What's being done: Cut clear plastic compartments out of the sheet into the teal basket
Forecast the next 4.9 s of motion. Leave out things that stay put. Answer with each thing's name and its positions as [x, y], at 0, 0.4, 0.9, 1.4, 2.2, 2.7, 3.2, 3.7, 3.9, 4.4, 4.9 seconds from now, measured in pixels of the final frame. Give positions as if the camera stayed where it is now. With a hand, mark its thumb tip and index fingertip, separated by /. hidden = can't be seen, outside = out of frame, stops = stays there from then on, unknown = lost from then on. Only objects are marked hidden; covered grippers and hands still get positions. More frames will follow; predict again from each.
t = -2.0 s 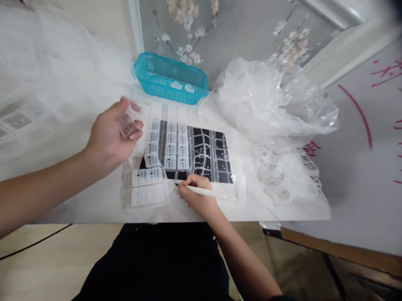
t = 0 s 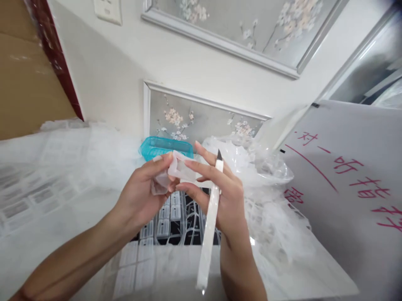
white craft knife: [210, 222] [226, 239] [234, 239] [213, 228] [218, 227] [208, 212] [216, 220] [214, 218] [220, 223] [235, 227] [222, 205]
clear plastic compartment: [182, 167] [198, 178] [213, 174] [202, 178] hidden hidden hidden hidden hidden hidden hidden
clear plastic compartment: [161, 181] [167, 179] [177, 188] [181, 181] [177, 174] [183, 178] [186, 177] [190, 180] [190, 180] [196, 182] [195, 174]
left hand: [174, 155]/[178, 166] [171, 161]/[183, 160] [170, 159]/[189, 167] [169, 159]/[189, 169] [171, 152]/[188, 167] [179, 168]/[183, 161] [180, 189]/[189, 187] [178, 172]/[180, 175] [159, 156]/[162, 159] [157, 146]/[157, 148] [187, 170]/[183, 179]
right hand: [181, 183]/[182, 164] [198, 189]/[193, 184] [205, 191]/[204, 184] [184, 196]/[180, 190] [195, 190]/[187, 180] [182, 189]/[189, 187] [188, 189]/[187, 189] [189, 190]/[187, 195] [191, 191]/[190, 198] [199, 190]/[201, 196] [198, 172]/[200, 166]

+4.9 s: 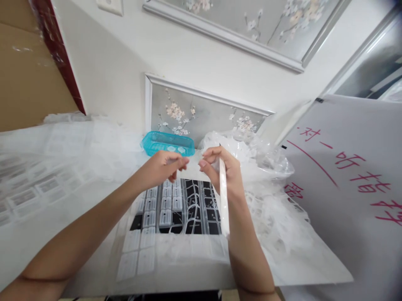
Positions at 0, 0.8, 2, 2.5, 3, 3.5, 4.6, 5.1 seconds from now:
white craft knife: [223, 192] [206, 198] [226, 180] [199, 233] [196, 233] [196, 229] [202, 212] [220, 195]
clear plastic compartment: [197, 163] [183, 163] [159, 141] [155, 144] stops
clear plastic compartment: hidden hidden hidden hidden [168, 224] [160, 190] hidden [154, 168]
clear plastic compartment: hidden hidden hidden hidden hidden [179, 202] [179, 202] [164, 149]
left hand: [189, 159]/[185, 169] [183, 146]/[193, 151] [168, 138]/[164, 140] [167, 222]/[176, 219] [166, 225]/[178, 225] [159, 182]/[161, 183] [180, 209]/[181, 210] [160, 136]/[164, 141]
right hand: [200, 161]/[202, 156] [190, 163]/[189, 162] [213, 163]/[201, 165] [177, 226]/[182, 230] [175, 226]/[178, 232] [176, 228]/[180, 229] [189, 210]/[190, 212] [200, 169]/[194, 165]

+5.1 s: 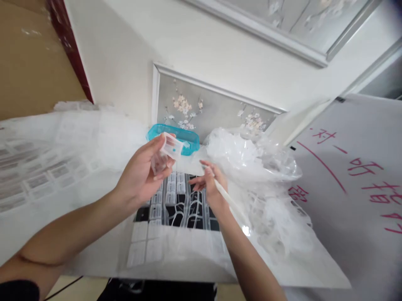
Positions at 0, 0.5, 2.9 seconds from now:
white craft knife: [224, 194] [223, 209] [203, 186]
clear plastic compartment: [160, 164] [171, 165] hidden
clear plastic compartment: [171, 146] [191, 147] hidden
left hand: [167, 132]/[171, 137] [183, 134]/[190, 145] unknown
right hand: [206, 166]/[199, 161] [193, 171]/[194, 156] [194, 181]/[194, 182]

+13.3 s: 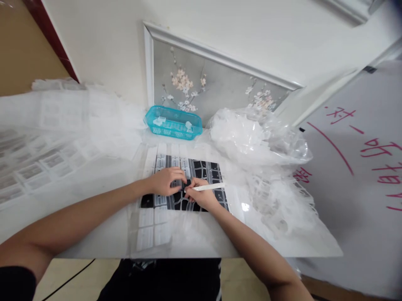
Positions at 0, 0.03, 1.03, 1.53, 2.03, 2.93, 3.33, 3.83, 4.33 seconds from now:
white craft knife: [206, 187] [206, 187] [209, 183] [209, 180] [213, 178] [206, 177] [205, 177] [203, 176] [210, 191]
clear plastic compartment: hidden hidden [171, 163] hidden hidden hidden hidden [157, 158] [169, 179]
clear plastic compartment: hidden hidden hidden hidden hidden [178, 160] [178, 160] [164, 147] [183, 168]
left hand: [180, 186]/[186, 185] [179, 188]/[186, 186] [172, 153]/[173, 156] [189, 175]/[190, 173] [187, 159]/[185, 161] [184, 165]/[177, 172] [179, 171]/[182, 168] [165, 146]/[166, 152] [180, 162]/[181, 163]
right hand: [187, 189]/[191, 190] [187, 189]/[191, 190] [194, 177]/[199, 180] [195, 176]/[200, 179] [196, 178]/[200, 177] [188, 176]/[192, 177] [187, 177]/[191, 178] [186, 178]/[190, 178] [195, 175]/[193, 167]

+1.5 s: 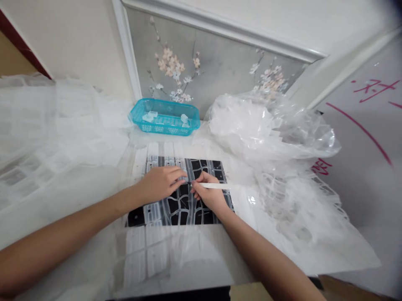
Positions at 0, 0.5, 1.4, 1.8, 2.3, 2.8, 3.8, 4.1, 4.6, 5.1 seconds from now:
white craft knife: [210, 186] [214, 182] [206, 182] [205, 182] [203, 180] [211, 204] [213, 205] [208, 209] stops
clear plastic compartment: hidden hidden hidden hidden [142, 164] [159, 190] [165, 189] [169, 189] [169, 188] [164, 189]
clear plastic compartment: hidden hidden [170, 164] [170, 164] [151, 149] [176, 173] [187, 177] [185, 181] stops
left hand: [184, 181]/[186, 178] [182, 161]/[179, 164] [177, 171]/[170, 179] [173, 176]/[176, 172] [151, 148]/[154, 155] [171, 167]/[173, 167] [179, 177]/[180, 168] [186, 185]/[185, 187] [184, 184]/[186, 187] [179, 183]/[181, 186]
right hand: [193, 182]/[199, 184] [194, 183]/[199, 182] [184, 182]/[189, 183] [183, 183]/[187, 185] [182, 184]/[187, 184] [190, 183]/[188, 172] [193, 179]/[193, 183] [188, 184]/[187, 187] [188, 183]/[186, 188] [187, 187]/[186, 187]

